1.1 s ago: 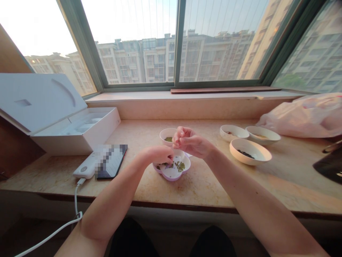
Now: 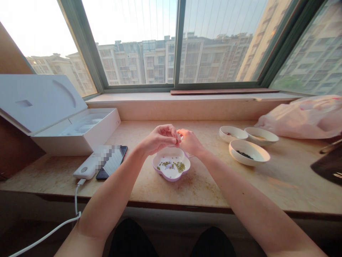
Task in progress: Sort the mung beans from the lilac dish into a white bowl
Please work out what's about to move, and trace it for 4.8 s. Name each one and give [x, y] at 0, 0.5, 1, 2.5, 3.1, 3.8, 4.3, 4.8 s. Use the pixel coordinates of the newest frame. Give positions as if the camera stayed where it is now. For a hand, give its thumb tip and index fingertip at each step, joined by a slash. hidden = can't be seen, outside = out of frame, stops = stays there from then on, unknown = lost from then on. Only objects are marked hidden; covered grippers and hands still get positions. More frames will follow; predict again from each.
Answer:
pinch of green mung beans: hidden hidden hidden [164, 164] [165, 163] [172, 138] [178, 137] [179, 138]
left hand: [179, 143]/[172, 138] [178, 143]/[172, 138] [178, 142]/[173, 138] [168, 137]/[172, 139] [168, 137]/[173, 138] [169, 137]/[172, 137] [176, 148]/[174, 152] [176, 168]/[181, 163]
right hand: [176, 141]/[174, 138] [173, 142]/[172, 142] [173, 141]/[173, 144] [165, 164]/[164, 169] [170, 163]/[166, 164] [172, 141]/[174, 137] [178, 137]/[181, 131] [180, 138]/[184, 133]

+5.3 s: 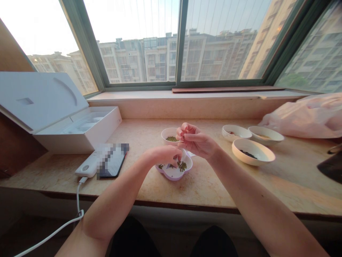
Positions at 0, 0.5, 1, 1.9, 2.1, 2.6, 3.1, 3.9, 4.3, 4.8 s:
pinch of green mung beans: [181, 137] [176, 132] hidden hidden hidden hidden hidden hidden hidden hidden
pinch of green mung beans: [180, 165] [179, 162] [180, 155] [178, 134] [177, 135] [176, 136] [175, 135] [174, 131] hidden hidden
left hand: [177, 167]/[180, 164] [178, 165]/[175, 167] [177, 158]/[177, 158] [180, 134]/[179, 135] [178, 136]/[177, 139] [178, 137]/[177, 142] [176, 132]/[175, 141] [176, 132]/[176, 133] [172, 137]/[172, 141] [172, 136]/[172, 140]
right hand: [183, 139]/[186, 132] [176, 132]/[178, 130] [181, 137]/[174, 137] [182, 135]/[177, 133] [177, 138]/[175, 139] [172, 147]/[170, 149] [172, 147]/[173, 150] [170, 159]/[168, 159] [172, 171]/[168, 166] [172, 165]/[169, 168]

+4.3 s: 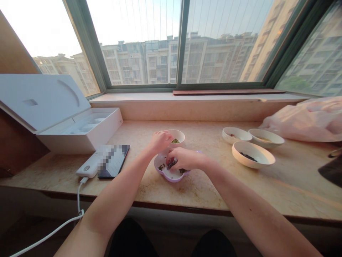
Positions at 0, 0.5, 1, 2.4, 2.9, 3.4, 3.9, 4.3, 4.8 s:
pinch of green mung beans: hidden [170, 167] [170, 164] [180, 139] [180, 139] [179, 140] [179, 132] [179, 131] hidden
pinch of green mung beans: hidden hidden hidden hidden [183, 167] [182, 166] [181, 153] [181, 137] [174, 132]
left hand: [172, 139]/[173, 143] [172, 138]/[172, 142] [172, 137]/[173, 141] [181, 159]/[183, 157] [181, 172]/[185, 166] [180, 167]/[178, 169] [181, 157]/[180, 157] [182, 142]/[182, 140] [174, 133]/[173, 131]
right hand: [172, 172]/[168, 168] [172, 167]/[169, 170] [173, 166]/[171, 166] [181, 140]/[182, 134] [181, 140]/[184, 136] [180, 141]/[184, 136] [181, 132]/[186, 128] [179, 134]/[179, 132] [178, 137]/[173, 138]

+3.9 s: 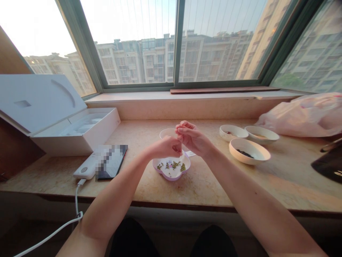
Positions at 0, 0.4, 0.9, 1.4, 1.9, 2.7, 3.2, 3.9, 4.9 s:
pinch of green mung beans: [179, 151] [179, 136] [172, 130] [172, 130] [170, 133] hidden hidden hidden hidden
pinch of green mung beans: hidden hidden hidden hidden hidden [165, 157] [165, 156] [169, 141] [174, 131]
left hand: [179, 155]/[179, 156] [179, 141]/[179, 139] [171, 131]/[171, 130] [171, 131]/[170, 129] [169, 136]/[172, 137] [167, 137]/[171, 138] [167, 137]/[172, 138] [168, 138]/[168, 138] [167, 175]/[170, 172]
right hand: [179, 130]/[183, 127] [177, 133]/[177, 131] [176, 136]/[171, 137] [177, 135]/[174, 134] [170, 155]/[166, 157] [170, 155]/[166, 160] [171, 157]/[165, 161] [169, 144]/[174, 141] [174, 133]/[175, 132]

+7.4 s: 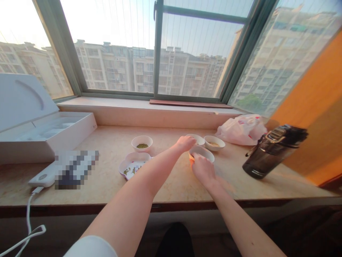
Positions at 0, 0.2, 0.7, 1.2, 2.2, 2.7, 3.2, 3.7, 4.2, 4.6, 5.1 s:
pinch of green mung beans: hidden hidden hidden [137, 170] [133, 140] [137, 137] [141, 142] hidden hidden hidden hidden
pinch of green mung beans: hidden hidden hidden hidden [137, 165] [135, 164] [133, 168] [138, 149] [141, 146] [139, 144] [143, 142]
left hand: [193, 145]/[195, 147] [189, 143]/[194, 144] [133, 165]/[136, 165] [134, 170]/[136, 172] [133, 140]/[132, 138] [136, 138]/[136, 137] [139, 143]/[142, 145] [137, 142]/[141, 143] [143, 167]/[146, 166] [146, 174]/[148, 170] [148, 170]/[146, 172]
right hand: [193, 159]/[191, 158] [193, 159]/[191, 157] [144, 161]/[142, 161] unknown

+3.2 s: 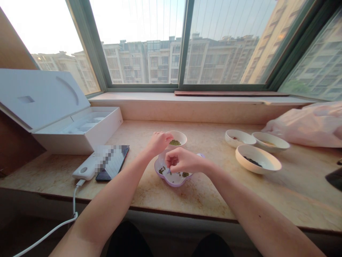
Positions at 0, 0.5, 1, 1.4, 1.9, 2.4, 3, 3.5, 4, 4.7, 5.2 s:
pinch of green mung beans: [170, 168] [180, 147] [182, 144] [178, 141] [175, 139] [176, 139] hidden hidden hidden hidden hidden
pinch of green mung beans: hidden hidden [185, 172] [185, 171] [186, 171] [184, 157] [178, 137] [176, 136] [176, 133] hidden hidden
left hand: [171, 140]/[173, 141] [170, 138]/[173, 139] [179, 167]/[181, 167] [184, 176]/[185, 171] [185, 171]/[183, 173] [183, 160]/[181, 164] [182, 135]/[177, 145] [180, 133]/[173, 145] [177, 133]/[177, 134] [171, 136]/[173, 141] [171, 137]/[172, 141]
right hand: [173, 171]/[171, 170] [180, 151]/[184, 146] [183, 146]/[188, 141] [179, 142]/[186, 139] [176, 140]/[175, 140] [178, 140]/[175, 140] [179, 142]/[178, 143] [172, 151]/[172, 154] [166, 171]/[165, 172] [165, 167]/[165, 170] [164, 162]/[166, 167]

